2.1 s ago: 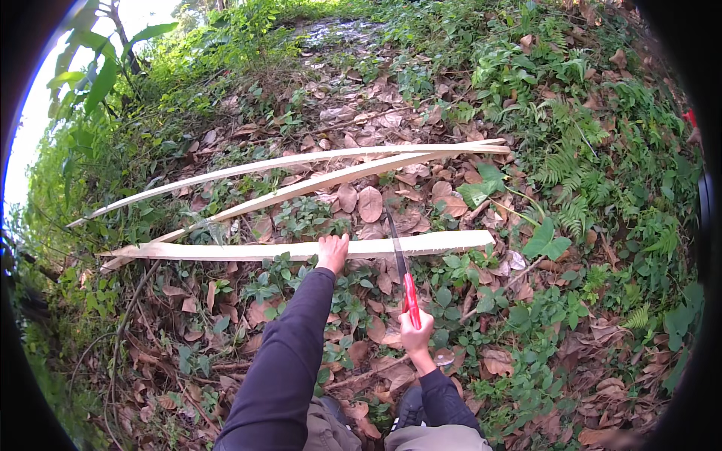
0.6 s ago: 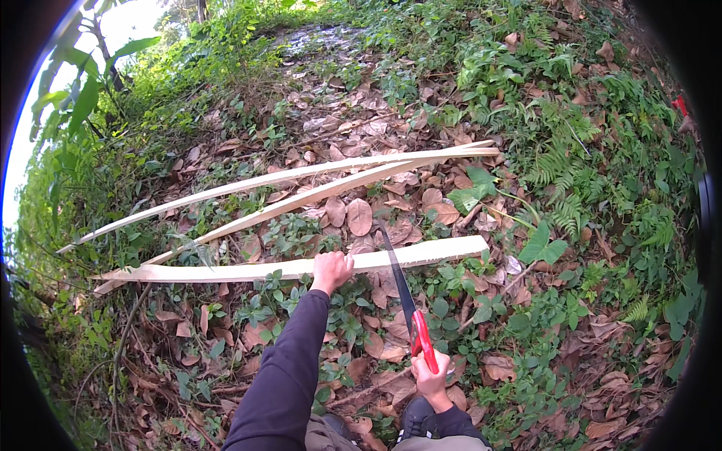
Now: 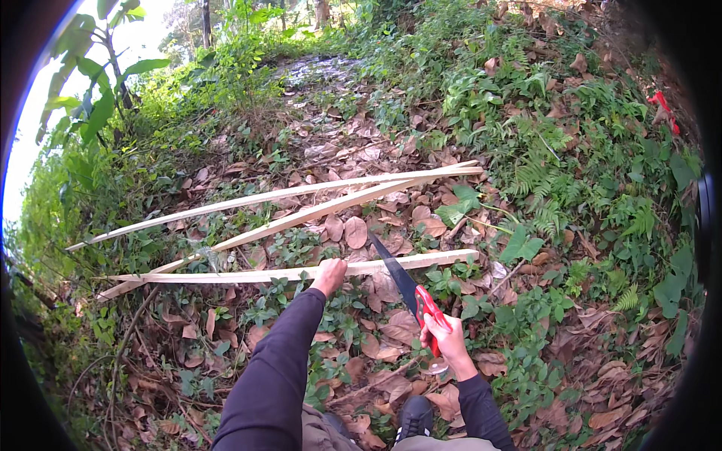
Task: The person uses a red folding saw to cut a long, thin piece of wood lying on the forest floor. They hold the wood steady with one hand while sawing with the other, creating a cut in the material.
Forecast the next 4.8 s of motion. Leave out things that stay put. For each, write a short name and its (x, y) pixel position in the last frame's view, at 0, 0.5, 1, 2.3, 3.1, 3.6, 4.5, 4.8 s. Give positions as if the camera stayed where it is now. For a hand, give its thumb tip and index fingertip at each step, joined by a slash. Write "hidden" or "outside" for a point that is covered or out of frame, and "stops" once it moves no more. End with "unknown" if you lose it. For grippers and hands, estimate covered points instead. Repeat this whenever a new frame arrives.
red-handled hand saw: (412, 295) (405, 274) (393, 284) (377, 283) (390, 283) (389, 271) stops
long wide pale wooden plank with a pointed end: (289, 274) (288, 273) (288, 270) (293, 266) (294, 266) (294, 265) stops
left hand: (338, 274)/(338, 271) (339, 273)/(340, 264) (338, 271)/(336, 263) (351, 268)/(343, 258) (355, 270)/(346, 260) (354, 267)/(343, 258) stops
right hand: (427, 317)/(423, 325) (416, 298)/(421, 308) (397, 322)/(400, 330) (372, 323)/(376, 329) (393, 320)/(398, 330) (393, 306)/(398, 317) (394, 311)/(399, 320) (399, 307)/(403, 315)

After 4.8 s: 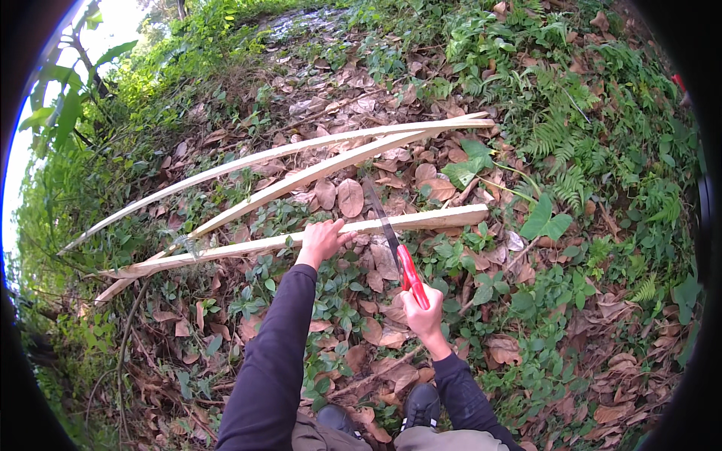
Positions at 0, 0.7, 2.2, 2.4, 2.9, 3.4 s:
red-handled hand saw: (397, 248) (392, 251) (389, 261) (390, 259) (394, 260) (401, 257)
right hand: (404, 291)/(409, 300) (399, 290)/(404, 299) (395, 308)/(401, 317) (397, 304)/(403, 313) (400, 304)/(407, 315) (413, 298)/(419, 309)

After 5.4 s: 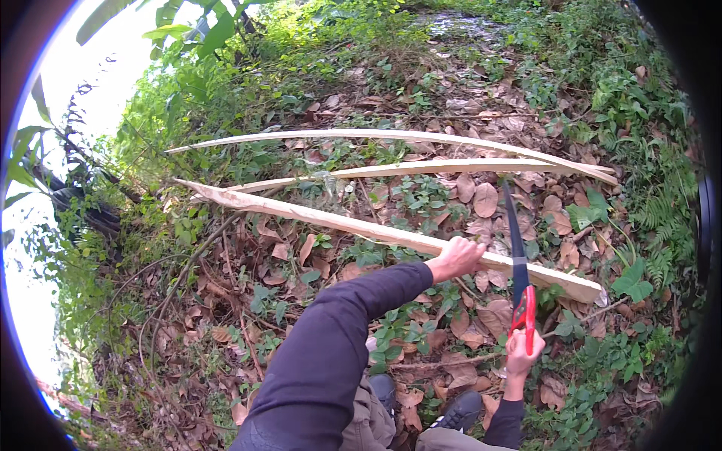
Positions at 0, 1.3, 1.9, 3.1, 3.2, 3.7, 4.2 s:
red-handled hand saw: (521, 280) (512, 260) (509, 275) (513, 279) (515, 278) (512, 316) (515, 290)
left hand: (485, 268)/(477, 246) (459, 270)/(459, 254) (459, 268)/(454, 252) (459, 267)/(456, 253) (460, 267)/(457, 252) (463, 267)/(458, 252) (462, 271)/(459, 258)
right hand: (517, 329)/(517, 339) (504, 297)/(504, 307) (501, 312)/(499, 321) (514, 310)/(511, 321) (517, 308)/(513, 318) (502, 365)/(501, 376) (510, 333)/(507, 344)

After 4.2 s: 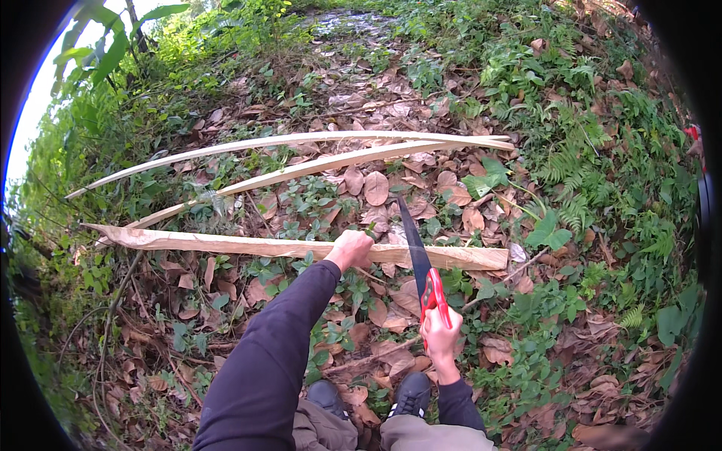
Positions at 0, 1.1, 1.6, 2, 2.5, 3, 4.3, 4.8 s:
red-handled hand saw: (422, 268) (415, 241) (426, 289) (432, 308) (418, 269) (426, 290) (415, 246) (417, 260)
right hand: (429, 310)/(430, 321) (422, 277)/(420, 287) (435, 339)/(439, 350) (441, 355)/(445, 368) (426, 311)/(425, 320) (431, 335)/(435, 347) (418, 281)/(419, 290) (420, 302)/(423, 311)

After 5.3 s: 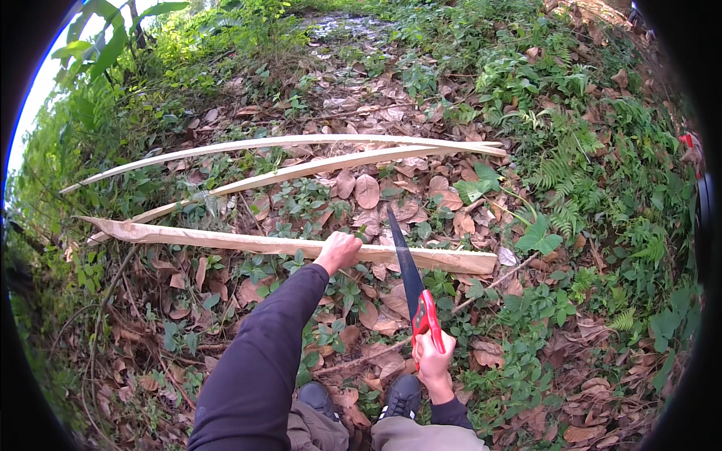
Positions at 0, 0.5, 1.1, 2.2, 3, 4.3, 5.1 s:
red-handled hand saw: (414, 289) (402, 255) (416, 293) (407, 282) (409, 246) (403, 258) (404, 284)
left hand: (353, 257)/(349, 250) (351, 257)/(346, 248) (352, 250)/(347, 242) (352, 261)/(343, 247) (353, 257)/(345, 246) (372, 234)/(349, 245) (378, 245)/(350, 249)
right hand: (418, 333)/(422, 343) (404, 298)/(405, 307) (417, 344)/(422, 354) (405, 332)/(408, 341) (416, 282)/(415, 292) (407, 297)/(407, 305) (404, 329)/(406, 339)

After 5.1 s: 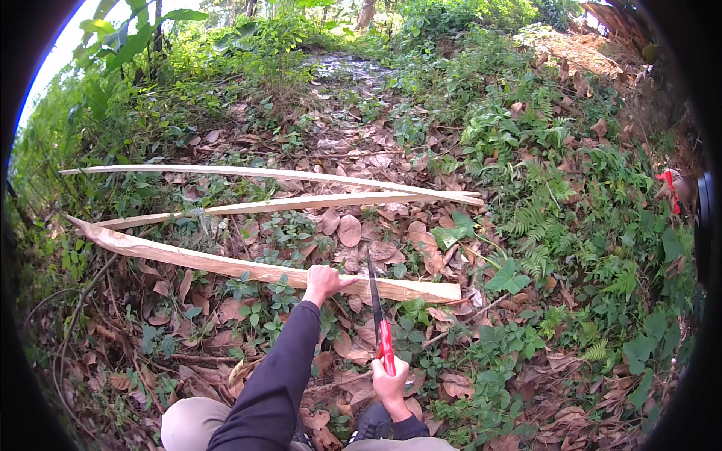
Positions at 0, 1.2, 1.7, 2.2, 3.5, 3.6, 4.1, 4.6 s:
red-handled hand saw: (379, 317) (377, 293) (376, 342) (376, 294) (381, 297) (380, 283) (378, 268) (380, 327)
right hand: (377, 359)/(379, 368) (369, 324)/(371, 334) (371, 383)/(372, 377) (371, 329)/(373, 339) (381, 329)/(382, 338) (376, 315)/(378, 325) (377, 294)/(378, 304) (377, 371)/(381, 379)

